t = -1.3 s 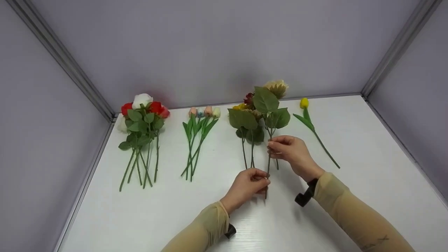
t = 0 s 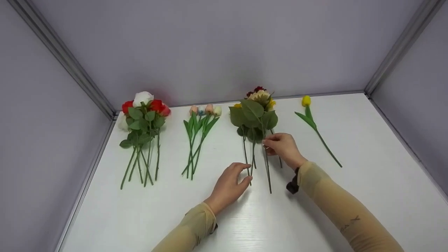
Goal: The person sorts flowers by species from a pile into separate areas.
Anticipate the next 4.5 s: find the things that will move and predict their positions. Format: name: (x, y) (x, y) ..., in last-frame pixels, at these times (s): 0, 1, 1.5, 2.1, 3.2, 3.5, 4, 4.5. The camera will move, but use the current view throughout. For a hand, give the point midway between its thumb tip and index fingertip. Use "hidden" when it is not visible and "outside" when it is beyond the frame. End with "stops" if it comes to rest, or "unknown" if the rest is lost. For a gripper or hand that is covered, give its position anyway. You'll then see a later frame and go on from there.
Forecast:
yellow tulip: (314, 127) (314, 127) (315, 128) (321, 125) (271, 126) (264, 135) (247, 136) (205, 132)
left hand: (251, 170) (293, 175) (310, 191) (305, 185) (265, 172) (259, 181) (246, 168) (210, 150)
right hand: (263, 140) (323, 130) (320, 137) (322, 133) (269, 134) (263, 140) (247, 140) (229, 148)

